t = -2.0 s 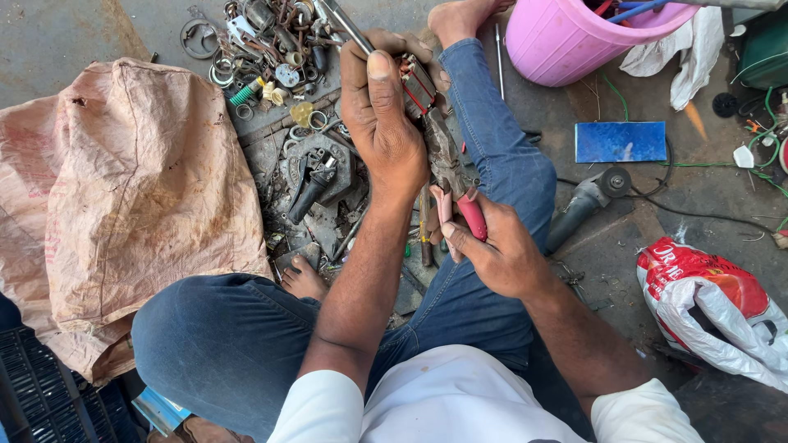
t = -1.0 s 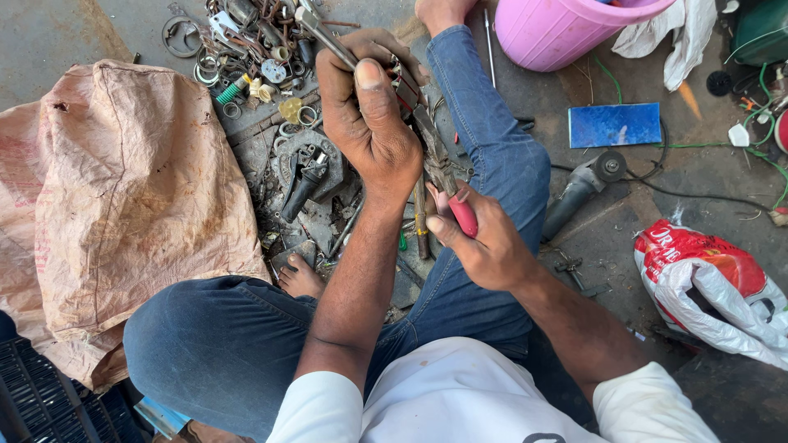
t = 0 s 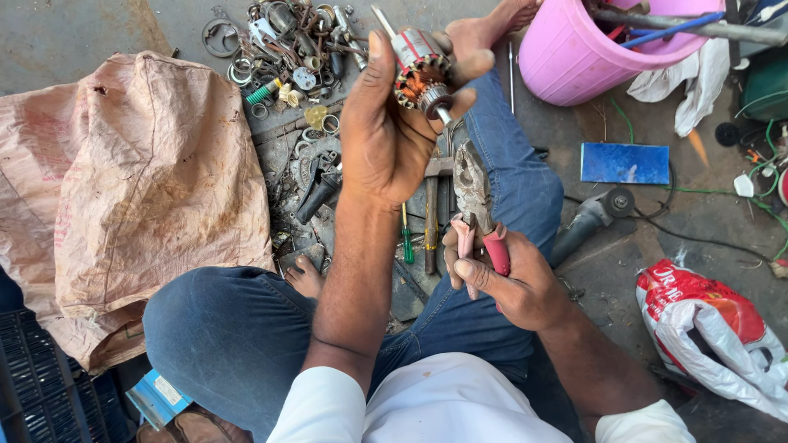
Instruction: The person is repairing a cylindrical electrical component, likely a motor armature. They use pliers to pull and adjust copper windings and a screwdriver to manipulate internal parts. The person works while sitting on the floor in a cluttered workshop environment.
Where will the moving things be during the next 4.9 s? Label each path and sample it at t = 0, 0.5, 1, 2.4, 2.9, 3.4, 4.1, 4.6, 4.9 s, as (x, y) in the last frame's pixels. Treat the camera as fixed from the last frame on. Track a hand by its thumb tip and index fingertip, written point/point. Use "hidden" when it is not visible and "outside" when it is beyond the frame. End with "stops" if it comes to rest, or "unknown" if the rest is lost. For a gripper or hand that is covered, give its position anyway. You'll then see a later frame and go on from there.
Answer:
copper-wound motor armature: (416, 64) (418, 70) (445, 89) (462, 89) hidden hidden (405, 110) stops
red-handled pliers: (475, 207) (476, 206) (494, 190) (495, 181) (508, 165) (467, 178) (485, 160) (538, 151) (532, 141)
left hand: (364, 42)/(436, 45) (365, 46)/(445, 46) (437, 93)/(449, 52) (481, 127)/(473, 70) unknown
right hand: (460, 265)/(446, 241) (462, 266)/(448, 243) (483, 248)/(474, 215) (481, 242)/(471, 213) (478, 207)/(480, 198) (447, 191)/(460, 171) (500, 170)/(506, 111) (517, 173)/(529, 113) (507, 178)/(524, 113)

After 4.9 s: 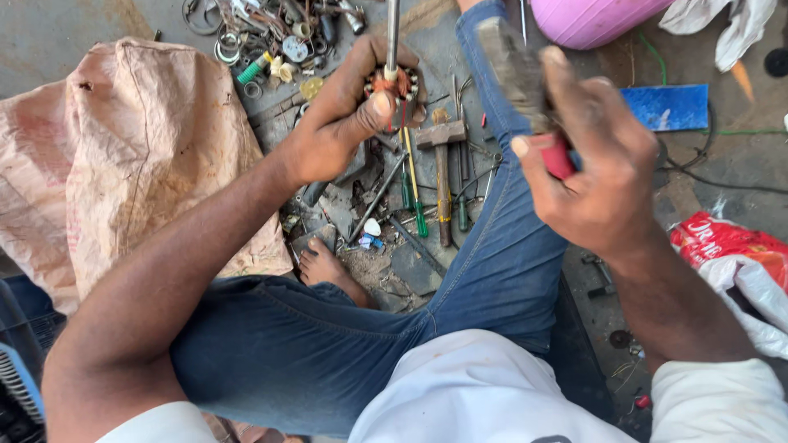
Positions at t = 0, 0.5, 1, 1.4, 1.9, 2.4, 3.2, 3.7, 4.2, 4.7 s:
copper-wound motor armature: (393, 89) (393, 89) (402, 90) (401, 94) (402, 89) (380, 74) (390, 72) (393, 67) (347, 28) (358, 36)
red-handled pliers: (533, 105) (507, 120) (483, 148) (523, 130) (501, 150) (489, 160) (437, 155) (446, 153) (436, 165) (431, 161)
left hand: (390, 113)/(408, 73) (388, 115)/(411, 73) (402, 116)/(415, 63) (405, 121)/(418, 60) (411, 115)/(414, 70) (350, 48)/(388, 35) (393, 80)/(393, 43) (407, 86)/(396, 44) (350, 28)/(350, 7) (337, 37)/outside
right hand: (511, 149)/(519, 73) (516, 151)/(516, 76) (514, 160)/(500, 87) (531, 163)/(513, 91) (514, 169)/(499, 90) (486, 201)/(484, 159) (443, 199)/(427, 184) (445, 197)/(438, 188) (427, 200)/(418, 194) (421, 213)/(409, 194)

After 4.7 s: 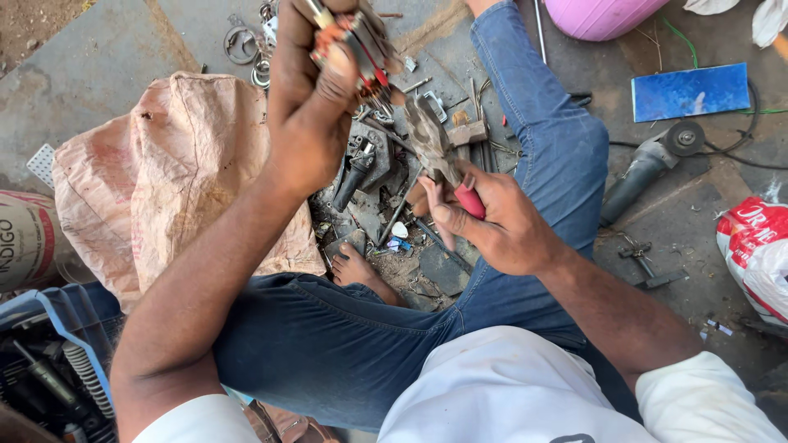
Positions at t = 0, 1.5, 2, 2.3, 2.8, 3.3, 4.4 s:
copper-wound motor armature: (357, 49) hidden outside (307, 17) (321, 35) (339, 49) (299, 26)
red-handled pliers: (442, 160) (456, 133) (473, 109) (442, 109) (437, 133) (424, 140) (419, 141)
left hand: (336, 53)/(346, 10) outside outside outside (248, 8)/outside (279, 28)/outside (240, 12)/outside
right hand: (435, 211)/(424, 194) (447, 183)/(402, 130) (467, 172)/(428, 122) (443, 177)/(420, 151) (438, 192)/(420, 148) (431, 195)/(415, 178) (421, 197)/(413, 190)

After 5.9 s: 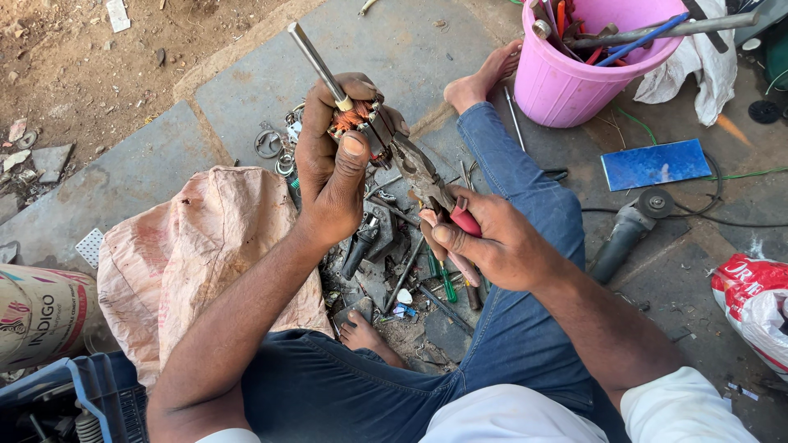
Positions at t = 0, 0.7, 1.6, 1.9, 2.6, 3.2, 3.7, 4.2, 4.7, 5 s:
copper-wound motor armature: (363, 127) (273, 73) (375, 137) (375, 137) (368, 157) (356, 168) (332, 168) (333, 165) (333, 164) (313, 150)
red-handled pliers: (433, 194) (426, 214) (491, 128) (481, 121) (489, 128) (435, 158) (410, 223) stops
left hand: (353, 145)/(367, 100) (224, 66)/(246, 26) (397, 176)/(389, 112) (400, 175)/(389, 114) (391, 190)/(385, 128) (377, 203)/(369, 142) (331, 174)/(338, 139) (341, 176)/(340, 143) (350, 180)/(342, 146) (323, 165)/(318, 133)
right hand: (436, 232)/(427, 226) (428, 254)/(420, 247) (523, 140)/(495, 85) (530, 127)/(498, 76) (507, 147)/(481, 86) (489, 165)/(449, 115) (425, 254)/(411, 239) (409, 252)/(400, 246) (411, 243)/(406, 242) (405, 246)/(404, 251)

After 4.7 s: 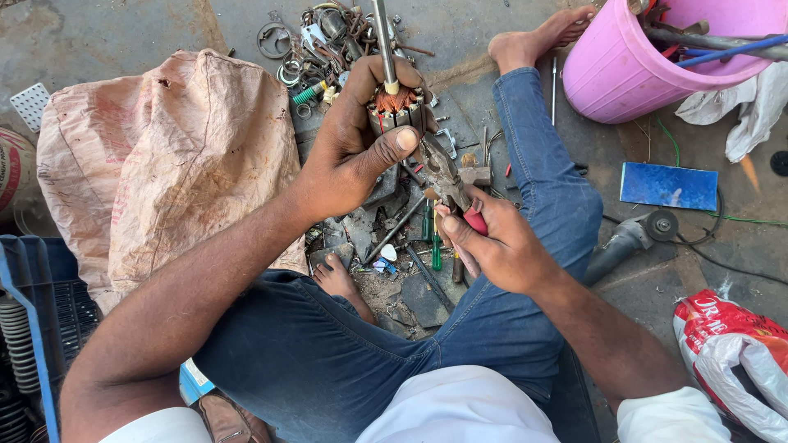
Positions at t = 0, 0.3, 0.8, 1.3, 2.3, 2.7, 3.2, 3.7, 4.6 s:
copper-wound motor armature: (398, 111) (379, 86) (397, 107) (412, 119) (403, 106) (386, 97) (396, 101) (397, 103) (406, 105)
red-handled pliers: (451, 193) (448, 197) (444, 184) (540, 128) (524, 135) (456, 179) (452, 179) (451, 180) (445, 190)
left hand: (416, 139)/(411, 91) (391, 111)/(388, 64) (418, 144)/(401, 92) (443, 159)/(432, 100) (429, 136)/(413, 79) (411, 112)/(385, 92) (419, 123)/(395, 87) (419, 122)/(397, 93) (429, 127)/(405, 95)
right hand: (444, 221)/(435, 216) (436, 221)/(430, 225) (439, 219)/(429, 210) (567, 143)/(555, 89) (551, 157)/(532, 100) (456, 219)/(446, 207) (447, 218)/(437, 205) (447, 215)/(440, 207) (434, 215)/(426, 211)

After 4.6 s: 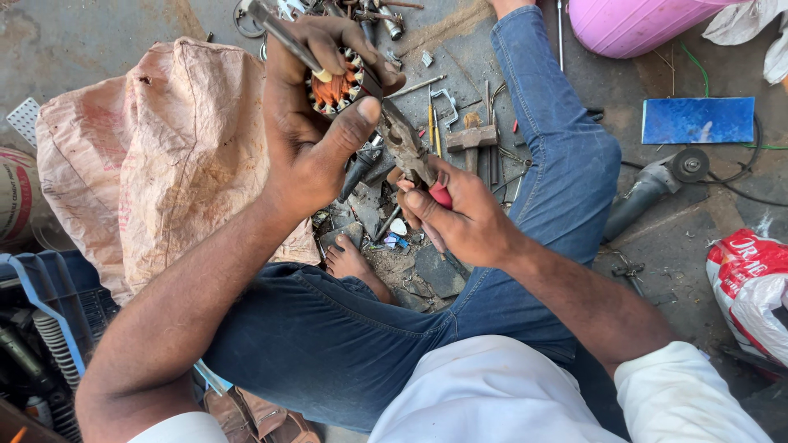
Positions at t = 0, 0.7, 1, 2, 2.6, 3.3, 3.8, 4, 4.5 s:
copper-wound motor armature: (341, 84) (298, 51) (331, 78) (342, 81) (334, 80) (340, 75) (348, 75) (355, 72) (271, 33)
red-handled pliers: (416, 166) (430, 165) (451, 138) (450, 91) (457, 97) (410, 156) (413, 153) (416, 153) (435, 159)
left hand: (373, 104)/(336, 72) (316, 73)/(287, 20) (357, 111)/(328, 61) (400, 110)/(349, 77) (384, 103)/(339, 71) (341, 80)/(319, 66) (355, 84)/(331, 60) (365, 89)/(341, 65) (289, 54)/outside
right hand: (407, 195)/(400, 191) (430, 192)/(425, 168) (449, 161)/(447, 114) (542, 65)/(480, 16) (505, 99)/(480, 52) (408, 195)/(399, 179) (403, 194)/(400, 186) (406, 194)/(403, 182) (421, 185)/(412, 174)

